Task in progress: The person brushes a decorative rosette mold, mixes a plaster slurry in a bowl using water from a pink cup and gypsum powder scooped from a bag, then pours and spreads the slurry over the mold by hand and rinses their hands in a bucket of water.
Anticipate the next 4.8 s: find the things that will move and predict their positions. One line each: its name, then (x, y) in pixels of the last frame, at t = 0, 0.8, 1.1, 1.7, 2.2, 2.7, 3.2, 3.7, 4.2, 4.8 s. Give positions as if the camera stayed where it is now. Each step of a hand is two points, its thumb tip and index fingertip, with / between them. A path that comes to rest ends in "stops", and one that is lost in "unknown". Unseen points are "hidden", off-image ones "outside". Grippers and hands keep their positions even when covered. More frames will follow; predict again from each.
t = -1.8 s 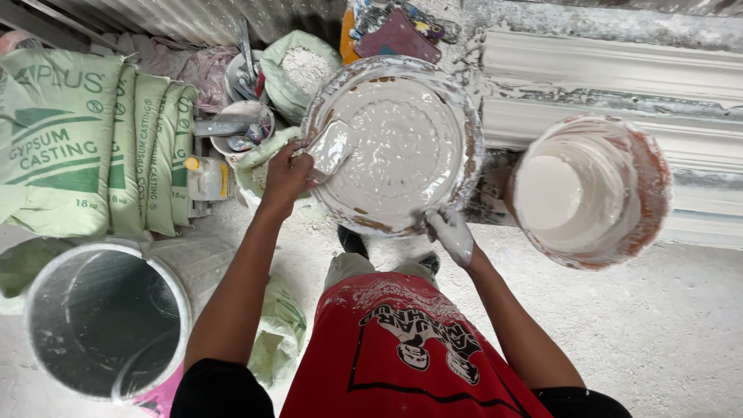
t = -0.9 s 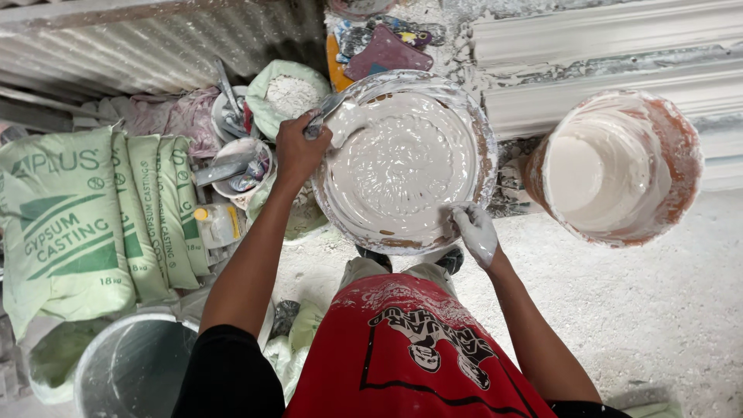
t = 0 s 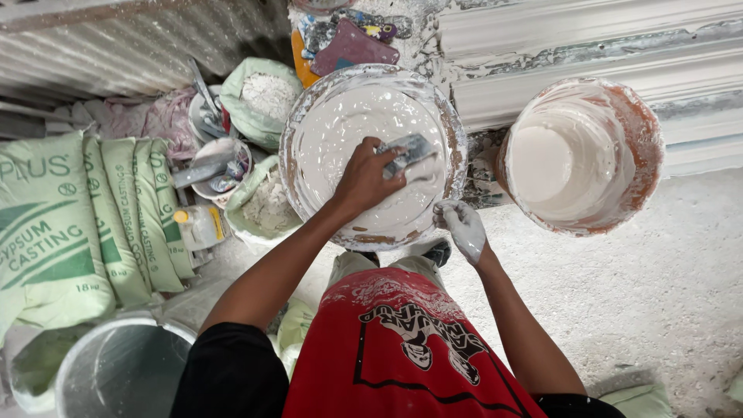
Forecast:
small rectangular plastic scoop: (410, 158) (328, 173) (384, 173) (370, 148) (333, 154) (304, 155) (295, 150) (372, 182) (375, 145) (385, 103)
left hand: (400, 178)/(398, 151) (339, 213)/(334, 179) (383, 207)/(380, 175) (376, 177)/(365, 148) (342, 179)/(325, 155) (316, 178)/(296, 158) (303, 166)/(284, 145) (371, 207)/(364, 179) (379, 175)/(369, 146) (369, 116)/(362, 107)
right hand: (447, 208)/(439, 205) (439, 200)/(428, 202) (442, 198)/(433, 198) (442, 199)/(435, 197) (433, 215)/(434, 230) (437, 217)/(435, 230) (438, 216)/(437, 231) (440, 215)/(439, 233) (446, 216)/(444, 231) (438, 218)/(436, 229)

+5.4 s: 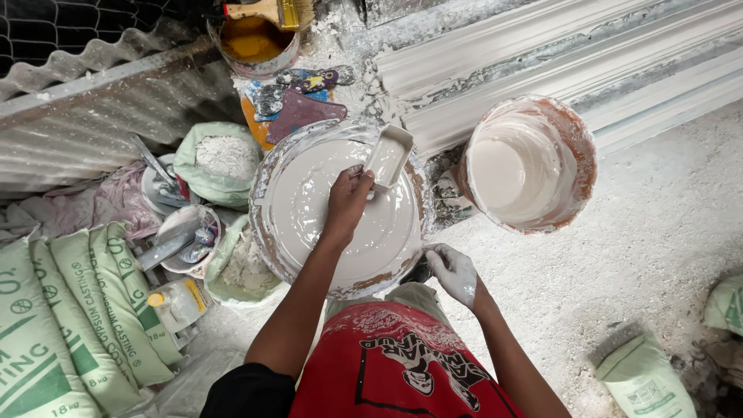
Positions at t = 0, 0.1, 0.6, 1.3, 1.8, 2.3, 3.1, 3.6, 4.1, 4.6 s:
small rectangular plastic scoop: (388, 158) (398, 161) (429, 173) (343, 120) (354, 31) (364, 34) stops
round rosette mold: (341, 209) (341, 209) (341, 209) (341, 209) (341, 209) (347, 205) stops
left hand: (369, 174)/(366, 168) (377, 177)/(373, 170) (405, 194)/(404, 186) (328, 137)/(331, 134) (357, 32)/(358, 44) (268, 172)/(263, 161) (283, 260)/(279, 253) (282, 259)/(276, 250) (280, 256)/(275, 247) (276, 256)/(271, 246)
right hand: (429, 254)/(427, 254) (431, 256)/(428, 256) (460, 264)/(454, 262) (421, 247)/(417, 246) (436, 244)/(429, 248) (390, 207)/(391, 177) (280, 215)/(272, 175) (278, 198)/(279, 156) (354, 162)/(371, 122) (353, 174)/(357, 136)

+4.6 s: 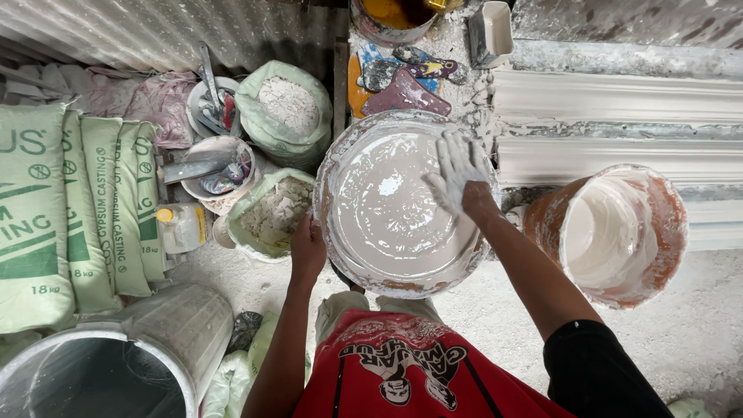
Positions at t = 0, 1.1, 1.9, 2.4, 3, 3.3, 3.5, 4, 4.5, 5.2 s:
left hand: (315, 223)/(312, 211) (313, 224)/(310, 211) (329, 251)/(323, 235) (331, 265)/(340, 253) (330, 255)/(338, 254) (312, 228)/(323, 222) (306, 188)/(311, 190) (313, 196)/(315, 196) (318, 192)/(320, 198) (321, 191)/(324, 193)
right hand: (424, 173)/(442, 137) (425, 305)/(432, 261) (352, 297)/(359, 254) (300, 222)/(315, 186) (470, 142)/(458, 163) (495, 221)/(483, 237) (481, 247)/(470, 260) (483, 248)/(469, 260) (481, 243)/(469, 257) (488, 242)/(470, 262)

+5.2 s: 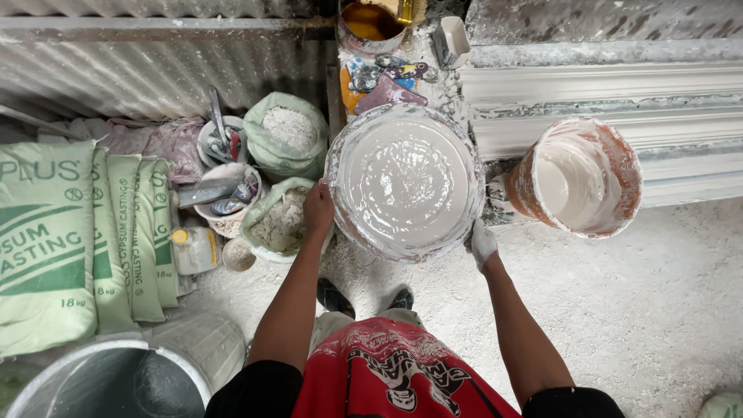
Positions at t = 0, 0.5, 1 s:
left hand: (325, 174)/(327, 179) (330, 250)/(325, 244) (318, 329)/(311, 322)
right hand: (476, 209)/(463, 230) (448, 260)/(437, 268) (353, 290)/(352, 292)

